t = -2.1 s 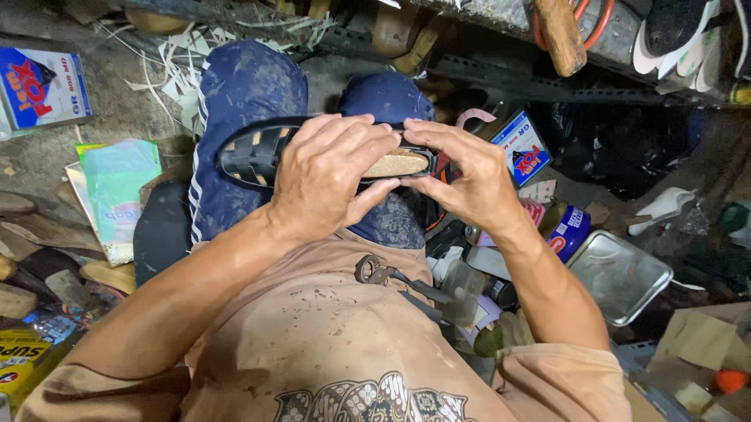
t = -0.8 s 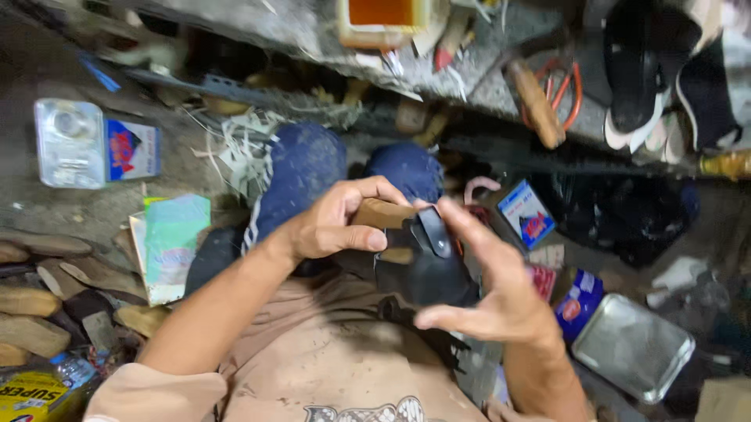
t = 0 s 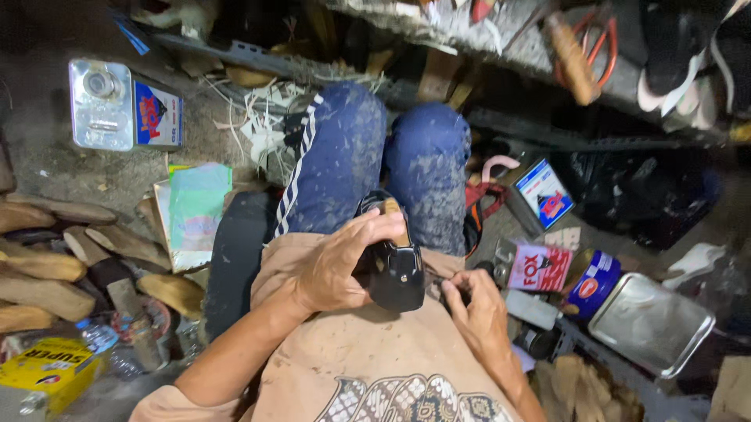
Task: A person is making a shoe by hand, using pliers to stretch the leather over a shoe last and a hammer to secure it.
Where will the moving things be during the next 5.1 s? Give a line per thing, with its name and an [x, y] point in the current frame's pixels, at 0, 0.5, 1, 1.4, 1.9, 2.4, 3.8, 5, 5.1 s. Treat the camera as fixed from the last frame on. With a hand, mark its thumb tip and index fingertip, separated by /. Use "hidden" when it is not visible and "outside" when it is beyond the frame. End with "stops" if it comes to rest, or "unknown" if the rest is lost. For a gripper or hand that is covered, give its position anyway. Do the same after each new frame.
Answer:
black leather shoe on wooden last: [390, 256] [386, 250] [397, 236] [438, 187] [430, 173] [430, 182] [431, 197] [470, 214] [472, 217]
small metal nail: hidden hidden hidden hidden hidden hidden [494, 172] [492, 199] [494, 201]
left hand: [401, 300]/[369, 222] [395, 288]/[349, 212] [400, 258]/[355, 170] [432, 210]/[436, 138] [403, 214]/[420, 139] [399, 228]/[424, 145] [446, 193]/[432, 178] [472, 212]/[484, 191] [473, 213]/[484, 192]
right hand: [448, 284]/[454, 286] [451, 280]/[456, 281] [469, 268]/[470, 267] [516, 154]/[511, 149] outside outside [488, 195]/[482, 204] [472, 213]/[464, 217] [472, 215]/[465, 218]

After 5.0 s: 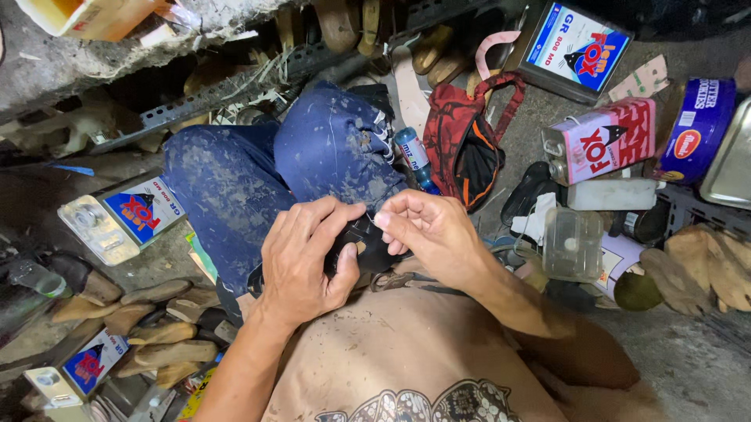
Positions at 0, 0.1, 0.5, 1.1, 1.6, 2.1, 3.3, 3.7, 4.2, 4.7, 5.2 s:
black leather shoe on wooden last: [352, 249] [356, 250] [357, 246] [353, 249] [354, 253] [352, 255] [358, 254] [355, 257] [356, 252] [281, 339] [271, 324]
wooden-handled hammer: hidden hidden hidden hidden hidden hidden [473, 235] [447, 252] [467, 227] outside outside
left hand: [352, 246]/[363, 206] [354, 246]/[365, 207] [356, 246]/[368, 208] [355, 249]/[369, 212] [355, 249]/[369, 214] [348, 249]/[358, 215] [356, 252]/[370, 218] [356, 252]/[369, 217] [367, 260]/[361, 205] [302, 374]/[263, 300] [318, 333]/[202, 320]
right hand: [385, 219]/[380, 225] [384, 222]/[380, 227] [387, 220]/[384, 226] [381, 227]/[383, 226] [398, 194]/[397, 212] outside [476, 238]/[481, 282] [468, 238]/[462, 258] [457, 225]/[460, 239] outside [412, 240]/[398, 225]

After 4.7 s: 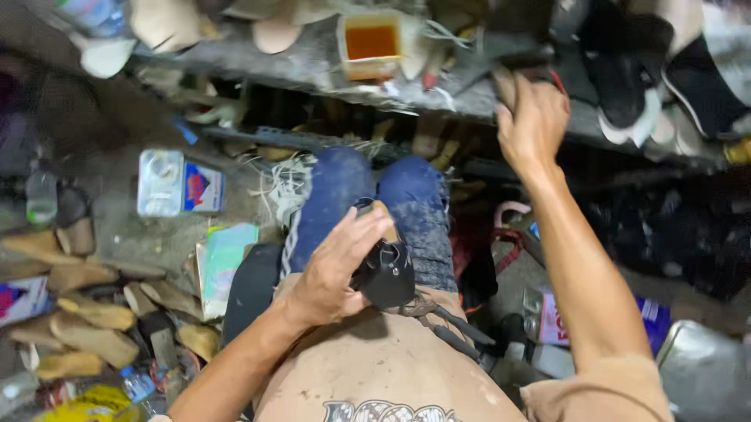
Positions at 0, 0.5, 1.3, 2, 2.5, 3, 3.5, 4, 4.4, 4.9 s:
black leather shoe on wooden last: [381, 258] [367, 253] [369, 248] [366, 252] [372, 258] [357, 252] [387, 185] [392, 192] [374, 186] [365, 266]
metal lasting pliers: [437, 320] [437, 320] [437, 320] [437, 320] [437, 320] [446, 312] [444, 274] [427, 244] [412, 231] [414, 335]
left hand: [382, 291]/[383, 226] [383, 284]/[337, 220] [379, 275]/[375, 211] [382, 274]/[346, 203] [378, 272]/[331, 204] [368, 272]/[334, 212] [395, 207]/[369, 142] [395, 215]/[377, 148] [384, 215]/[357, 145] [367, 285]/[329, 239]
right hand: [498, 110]/[509, 81] [463, 257]/[457, 243] [404, 261]/[401, 263] [430, 200]/[431, 149] [376, 240]/[384, 214] [456, 312]/[463, 305] [428, 294]/[427, 268] [427, 270]/[423, 249] [413, 243]/[409, 227] [421, 315]/[413, 302]

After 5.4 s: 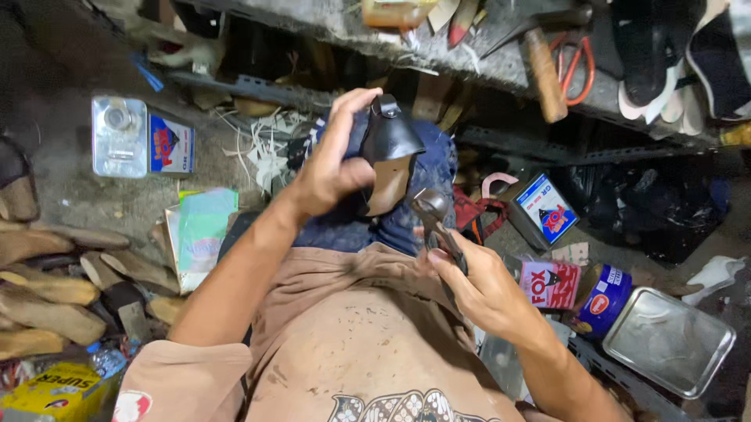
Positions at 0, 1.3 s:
black leather shoe on wooden last: [387, 155] [388, 271]
metal lasting pliers: [438, 232] [453, 169]
left hand: [365, 172]/[377, 95] [386, 176]/[396, 188]
right hand: [436, 255]/[421, 249] [425, 201]/[429, 185]

